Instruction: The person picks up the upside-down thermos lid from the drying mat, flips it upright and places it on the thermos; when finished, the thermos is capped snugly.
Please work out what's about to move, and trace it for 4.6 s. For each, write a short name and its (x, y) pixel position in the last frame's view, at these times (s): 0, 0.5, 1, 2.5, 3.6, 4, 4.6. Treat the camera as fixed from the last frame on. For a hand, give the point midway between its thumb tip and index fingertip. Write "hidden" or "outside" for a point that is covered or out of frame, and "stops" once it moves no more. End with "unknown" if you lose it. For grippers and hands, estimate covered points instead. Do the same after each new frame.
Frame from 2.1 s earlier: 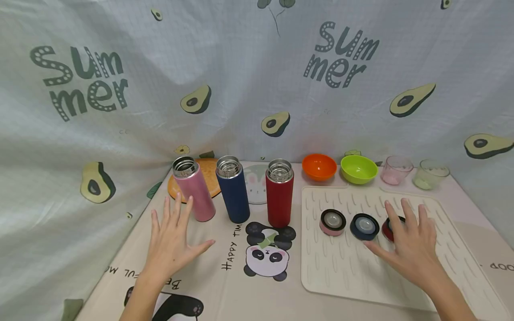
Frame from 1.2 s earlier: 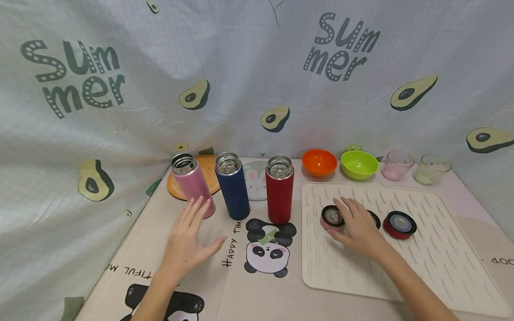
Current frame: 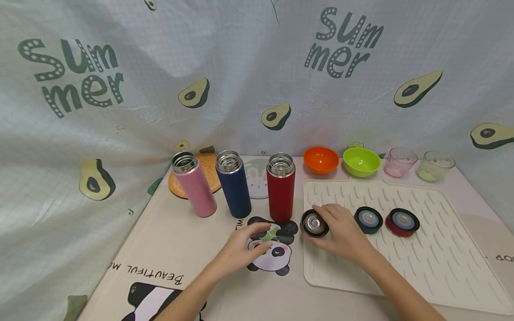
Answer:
pink thermos lid: (315, 224) (299, 239) (299, 245) (299, 242) (271, 213) (244, 203) (213, 187)
left hand: (268, 234) (290, 236) (294, 240) (294, 241) (178, 184) (173, 172) (181, 174)
right hand: (308, 223) (291, 238) (291, 242) (295, 239) (264, 213) (239, 204) (208, 185)

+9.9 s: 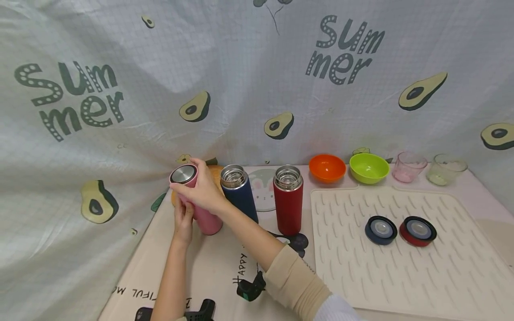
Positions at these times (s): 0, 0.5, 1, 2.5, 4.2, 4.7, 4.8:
right hand: (179, 171) (177, 174) (178, 173) (179, 173) (184, 194) (282, 215) (289, 214)

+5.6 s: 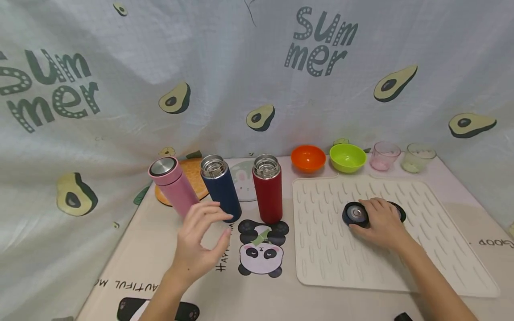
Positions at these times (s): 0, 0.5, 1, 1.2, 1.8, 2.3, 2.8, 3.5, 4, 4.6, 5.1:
dark blue thermos lid: (356, 215) (352, 212) (332, 223) (323, 225) (299, 209) (306, 222) (307, 218) (298, 190) (268, 177) (214, 169) (209, 163)
left hand: (226, 223) (273, 231) (304, 222) (308, 221) (294, 210) (297, 221) (284, 207) (195, 178) (206, 172) stops
right hand: (352, 213) (346, 211) (325, 222) (315, 224) (302, 213) (301, 219) (303, 218) (290, 188) (261, 177) (210, 168) (202, 162)

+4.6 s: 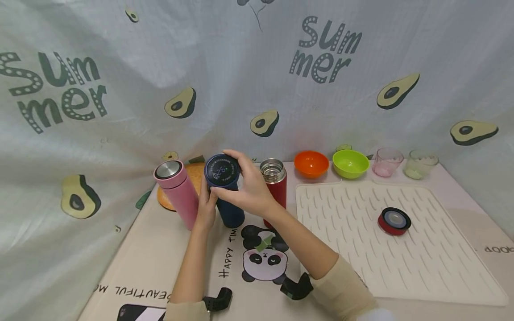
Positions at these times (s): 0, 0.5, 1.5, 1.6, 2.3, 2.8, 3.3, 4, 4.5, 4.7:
right hand: (216, 171) (208, 165) (209, 163) (210, 161) (213, 160) (213, 162) (211, 162) (213, 161) stops

